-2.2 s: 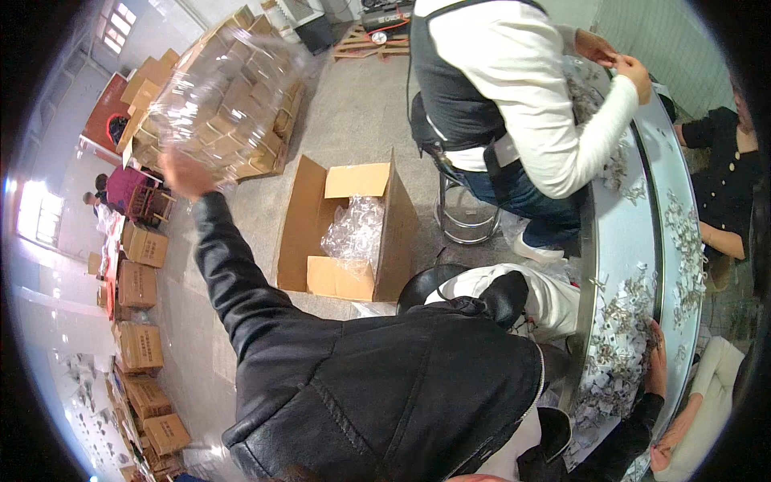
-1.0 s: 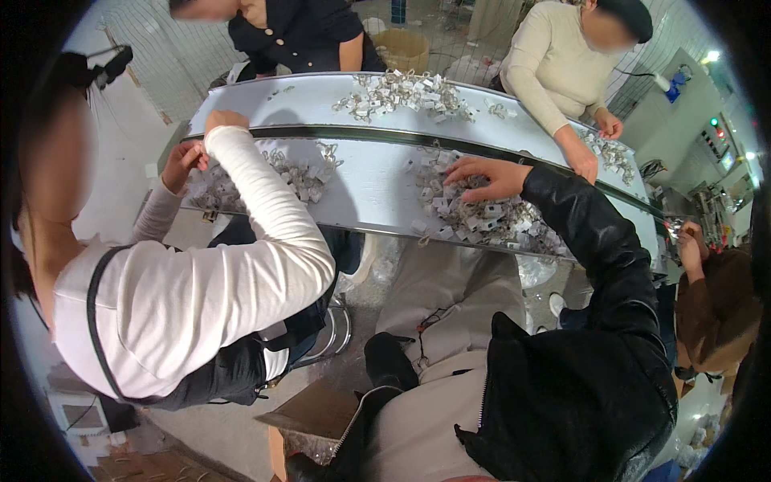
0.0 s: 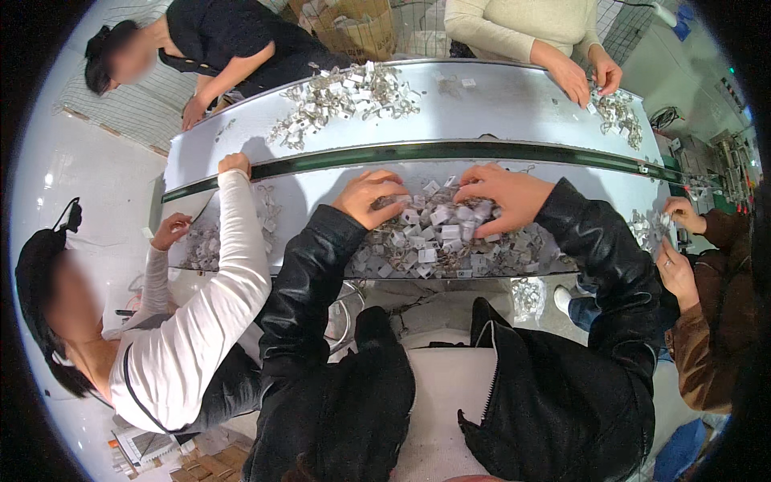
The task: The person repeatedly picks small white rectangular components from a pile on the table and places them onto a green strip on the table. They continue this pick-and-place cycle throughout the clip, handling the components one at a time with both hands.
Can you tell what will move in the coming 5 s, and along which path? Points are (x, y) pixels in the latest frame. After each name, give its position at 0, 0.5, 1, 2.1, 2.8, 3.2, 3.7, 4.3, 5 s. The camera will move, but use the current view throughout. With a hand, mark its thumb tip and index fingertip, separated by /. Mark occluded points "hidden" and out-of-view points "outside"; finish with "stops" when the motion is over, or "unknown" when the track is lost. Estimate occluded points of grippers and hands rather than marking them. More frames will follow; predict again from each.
bunch of small white padlocks with keys: (488, 229) (554, 228) (544, 240) (587, 214) stops
small white padlock: hidden hidden hidden hidden (453, 178) (466, 158) (449, 162) (436, 171) (439, 184)
left hand: (398, 209)/(404, 193) (393, 202)/(410, 191) (453, 216)/(466, 200) (374, 200)/(386, 175) (449, 188)/(445, 172) (442, 170)/(440, 155) (425, 167)/(433, 162) (430, 184)/(424, 177) (427, 183)/(425, 174)
right hand: (480, 236)/(460, 202) (563, 253)/(541, 227) (519, 195)/(516, 168) (429, 217)/(423, 206) (456, 185)/(459, 179) (463, 160)/(462, 151) (451, 165)/(451, 153) (443, 173)/(440, 164) (444, 189)/(442, 175)

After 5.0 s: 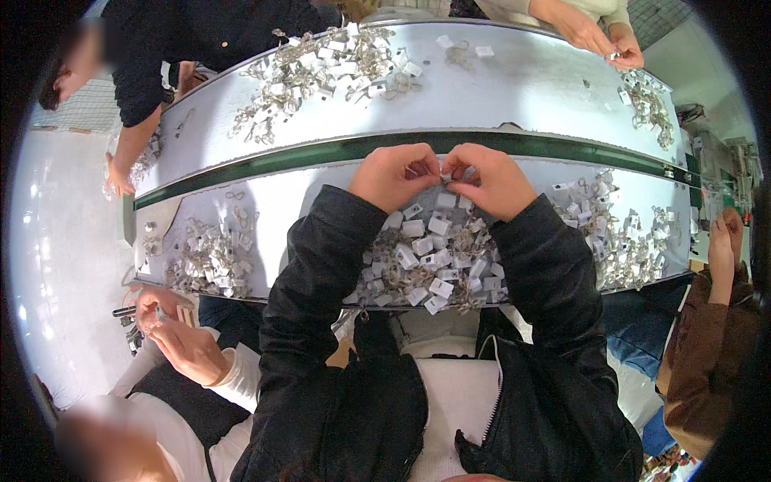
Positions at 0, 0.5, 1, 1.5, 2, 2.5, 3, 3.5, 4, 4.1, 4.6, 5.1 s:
small white padlock: (445, 177) (413, 140) (469, 143) (469, 143) (469, 143) (469, 143) (469, 143) hidden hidden hidden hidden hidden
small white padlock: (465, 202) (465, 202) (464, 168) (451, 194) (450, 163) (449, 158) (447, 159) (450, 170) (377, 145) (382, 147) (458, 142) (458, 142)
small white padlock: hidden hidden hidden hidden (465, 198) (465, 198) (465, 198) (465, 198) (466, 190) (467, 174) (448, 171) (453, 169)
left hand: (432, 181)/(429, 171) (411, 151)/(401, 145) (440, 199)/(444, 172) (436, 180)/(445, 170) (429, 183)/(431, 175) (434, 172)/(429, 161) (438, 170)/(428, 161) (439, 182)/(438, 164) (366, 152)/(367, 144) (372, 150)/(376, 139) (439, 193)/(436, 183) (438, 178)/(433, 165)
right hand: (452, 189)/(451, 171) (475, 203)/(454, 186) (470, 179)/(468, 165) (462, 189)/(460, 177) (455, 170)/(458, 159) (454, 166)/(455, 154) (452, 169)/(455, 158) (457, 182)/(457, 164) (461, 198)/(464, 183) (461, 184)/(462, 172) (457, 183)/(451, 168) (460, 189)/(453, 167)

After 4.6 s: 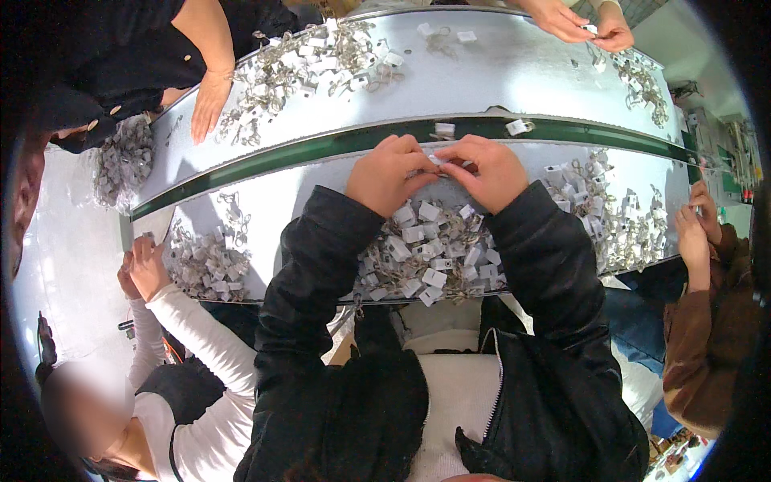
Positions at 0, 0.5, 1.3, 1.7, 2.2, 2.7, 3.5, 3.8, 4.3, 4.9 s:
small white padlock: (435, 159) (440, 156) (473, 130) (473, 130) (473, 130) (473, 130) (473, 130) hidden hidden hidden
small white padlock: hidden hidden hidden (434, 182) (427, 170) (392, 137) (651, 145) stops
small white padlock: hidden hidden hidden hidden hidden (467, 191) (443, 153) (446, 163) (436, 150) (446, 157)
left hand: (429, 182)/(425, 172) (426, 167)/(420, 154) (419, 171)/(419, 162) (410, 141)/(412, 141) (424, 171)/(427, 159) (392, 139)/(399, 128) (427, 161)/(429, 153) (438, 176)/(441, 155) (420, 155)/(416, 147) (432, 173)/(431, 161)
right hand: (446, 171)/(440, 156) (451, 177)/(441, 155) (446, 173)/(446, 157) (428, 185)/(422, 172) (441, 176)/(440, 166) (464, 196)/(460, 178) (444, 168)/(456, 147) (446, 173)/(452, 155) (446, 169)/(442, 153) (454, 167)/(445, 146)

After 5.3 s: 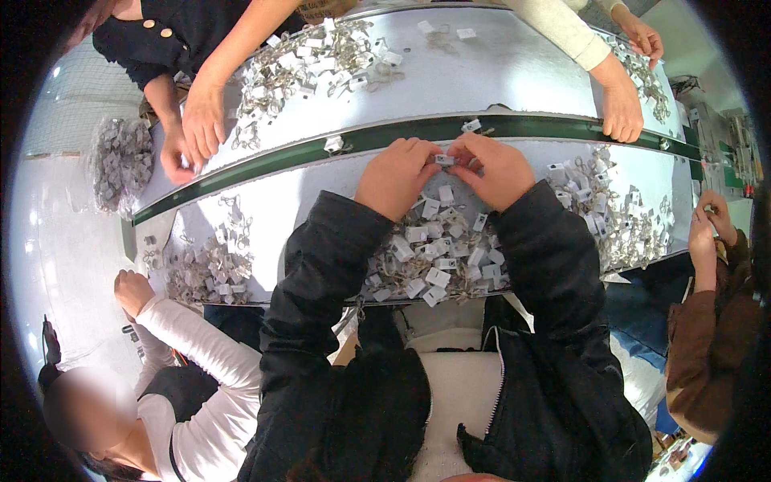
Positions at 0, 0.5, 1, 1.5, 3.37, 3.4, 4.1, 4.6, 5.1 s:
small white padlock: (445, 159) (346, 140) (664, 146) (664, 146) (664, 146) (664, 146) hidden hidden hidden
small white padlock: (446, 194) (443, 198) (452, 162) (436, 176) (442, 169) (441, 168) (345, 130) (406, 136) (406, 136)
left hand: (434, 171)/(435, 154) (341, 148)/(337, 133) (421, 165)/(421, 151) (426, 178)/(429, 170) (431, 180)/(433, 168) (431, 178)/(433, 166) (333, 132)/(334, 117) (337, 138)/(342, 125) (446, 129)/(453, 121)
right hand: (457, 171)/(443, 146) (454, 199)/(435, 191) (456, 170)/(453, 155) (448, 181)/(448, 167) (450, 176)/(454, 161) (449, 175)/(452, 160) (441, 203)/(430, 189) (414, 197)/(398, 178) (439, 198)/(439, 182)

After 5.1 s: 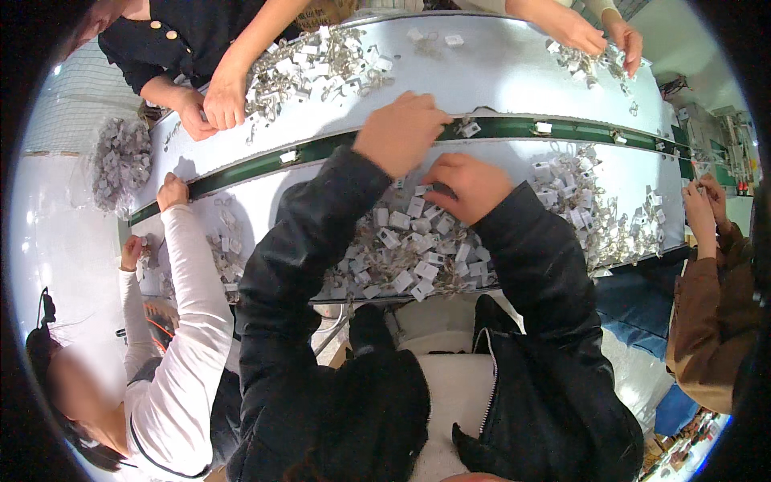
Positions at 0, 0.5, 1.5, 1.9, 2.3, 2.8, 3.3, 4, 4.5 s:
small white padlock: (470, 128) (470, 128) (627, 138) (575, 125) (449, 135) (430, 159) (381, 134) hidden hidden
left hand: (434, 132)/(442, 124) (496, 96)/(512, 87) (385, 166)/(402, 159) (439, 176)/(457, 134) (437, 160)/(437, 134) (428, 171)/(428, 156) (382, 139)/(380, 133) (393, 177)/(403, 166) (402, 180)/(407, 164)
right hand: (428, 198)/(428, 183) (413, 190)/(419, 178) (627, 133)/(637, 137) (600, 120)/(593, 122) (463, 133)/(461, 133) (445, 161)/(439, 155) (433, 189)/(421, 168) (444, 182)/(431, 152) (427, 171)/(420, 155)

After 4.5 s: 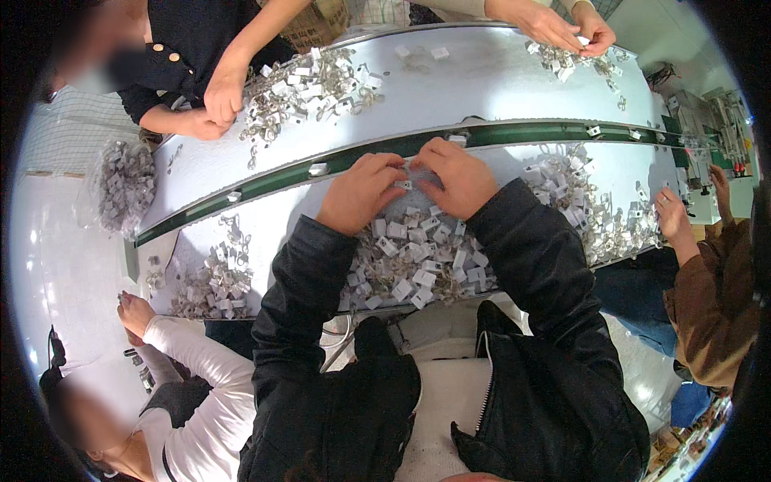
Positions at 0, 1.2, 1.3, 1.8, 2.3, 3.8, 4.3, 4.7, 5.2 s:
small white padlock: (405, 184) (405, 184) (405, 184) (408, 172) (389, 154) (569, 132) (569, 132) (569, 132) hidden
left hand: (397, 193)/(402, 177) (400, 196)/(403, 180) (400, 196)/(403, 179) (405, 194)/(404, 173) (391, 161)/(393, 145) (394, 173)/(396, 162) (402, 212)/(409, 199) (412, 185)/(412, 178) (411, 203)/(418, 194)
right hand: (421, 183)/(414, 168) (420, 178)/(420, 171) (423, 177)/(421, 170) (424, 178)/(420, 153) (440, 206)/(435, 190) (425, 221)/(412, 208) (441, 195)/(434, 188) (442, 174)/(433, 167) (441, 179)/(434, 173)

